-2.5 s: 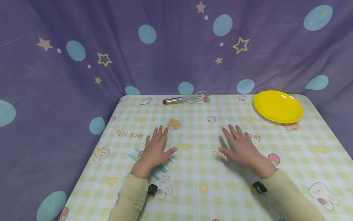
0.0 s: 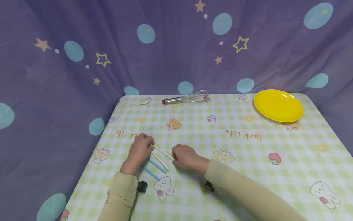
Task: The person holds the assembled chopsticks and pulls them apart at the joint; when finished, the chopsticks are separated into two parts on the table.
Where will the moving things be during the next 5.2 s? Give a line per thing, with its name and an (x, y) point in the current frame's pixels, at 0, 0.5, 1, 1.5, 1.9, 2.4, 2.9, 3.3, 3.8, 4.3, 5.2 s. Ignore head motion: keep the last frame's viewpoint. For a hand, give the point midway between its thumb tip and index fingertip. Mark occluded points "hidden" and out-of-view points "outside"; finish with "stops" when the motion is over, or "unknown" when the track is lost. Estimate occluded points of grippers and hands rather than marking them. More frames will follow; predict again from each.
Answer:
white chopstick handle half: (167, 156) (169, 154) (174, 155) (184, 152) (195, 151) (207, 149) (213, 148) (212, 149) (213, 149) (212, 150) (213, 153)
white chopstick tip half: (156, 147) (157, 147) (160, 146) (168, 147) (178, 150) (190, 151) (197, 149) (200, 150) (201, 150) (202, 149) (198, 135)
left hand: (150, 146) (152, 145) (154, 145) (160, 146) (170, 150) (184, 151) (194, 149) (199, 150) (202, 150) (202, 150) (195, 134)
right hand: (170, 161) (171, 158) (175, 156) (185, 154) (195, 152) (208, 150) (214, 149) (207, 151) (204, 151) (204, 150) (211, 154)

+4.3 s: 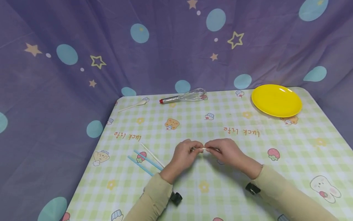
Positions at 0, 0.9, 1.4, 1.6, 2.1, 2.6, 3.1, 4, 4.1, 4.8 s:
white chopstick handle half: (208, 149) (211, 151) (213, 154) (212, 154) (212, 155) (215, 155) stops
white chopstick tip half: (199, 149) (196, 134) (200, 132) (201, 131) (197, 132) stops
left hand: (199, 149) (192, 133) (196, 132) (197, 132) (191, 132) (179, 137) (170, 141) (144, 149) (144, 150) (149, 151)
right hand: (202, 149) (209, 152) (211, 155) (211, 156) (210, 153) (213, 145) (211, 139) (169, 158) (166, 161) (165, 165)

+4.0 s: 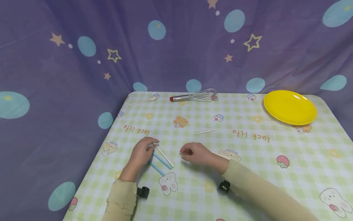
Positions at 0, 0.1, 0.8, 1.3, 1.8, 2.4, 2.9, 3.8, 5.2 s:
white chopstick handle half: (168, 160) (168, 160) (175, 158) (178, 155) (186, 151) (200, 147) (212, 145) (216, 149) (218, 148)
white chopstick tip half: (157, 149) (158, 148) (164, 150) (168, 149) (171, 149) (184, 148) (197, 146) (204, 149) (209, 149)
left hand: (152, 144) (153, 145) (157, 147) (161, 147) (164, 148) (178, 149) (191, 148) (205, 150) (208, 150)
right hand: (177, 155) (174, 158) (173, 162) (178, 158) (184, 153) (199, 148) (211, 148) (208, 151) (211, 150)

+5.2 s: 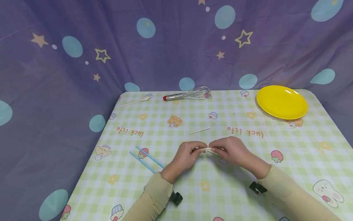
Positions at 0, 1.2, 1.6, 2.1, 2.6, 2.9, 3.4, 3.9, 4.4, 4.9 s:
white chopstick handle half: (212, 148) (222, 141) (219, 144) (216, 146) (215, 148) (215, 150) (215, 150) (214, 152) (214, 152) (217, 154)
white chopstick tip half: (204, 149) (194, 140) (196, 135) (199, 132) (204, 131) (205, 130) (203, 130) (203, 130) (203, 130) (200, 132)
left hand: (203, 149) (190, 139) (190, 135) (193, 131) (196, 131) (197, 131) (194, 132) (193, 131) (193, 132) (190, 133)
right hand: (206, 149) (219, 141) (217, 147) (216, 149) (215, 150) (214, 151) (214, 151) (215, 153) stops

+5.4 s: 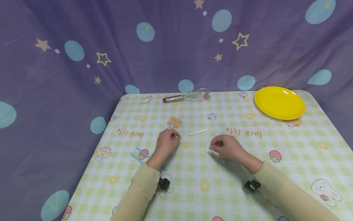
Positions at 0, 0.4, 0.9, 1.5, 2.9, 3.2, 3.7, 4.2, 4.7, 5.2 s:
blue chopstick handle half: (164, 169) (164, 169) (164, 169) (160, 163) (169, 155) (176, 154) (189, 149) (200, 147) (207, 149) (207, 149)
blue chopstick tip half: (143, 153) (143, 153) (145, 154) (148, 156) (154, 153) (163, 156) (175, 152) (185, 150) (194, 150) (195, 150)
left hand: (176, 138) (166, 143) (151, 146) (143, 151) (150, 152) (156, 152) (169, 154) (178, 152) (190, 151) (196, 150)
right hand: (207, 147) (195, 149) (177, 159) (164, 168) (172, 156) (179, 154) (191, 147) (202, 147) (199, 151) (198, 151)

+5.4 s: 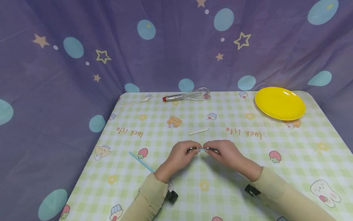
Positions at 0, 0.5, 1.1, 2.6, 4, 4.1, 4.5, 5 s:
blue chopstick handle half: (208, 149) (210, 147) (217, 144) (214, 145) (213, 150) stops
blue chopstick tip half: (196, 149) (194, 145) (193, 138) (199, 132) stops
left hand: (197, 149) (192, 144) (187, 138) (189, 132) (190, 134) (190, 134) (188, 134) (172, 140)
right hand: (200, 150) (205, 149) (214, 147) (216, 147) (215, 151) (215, 151) (215, 150) (209, 144)

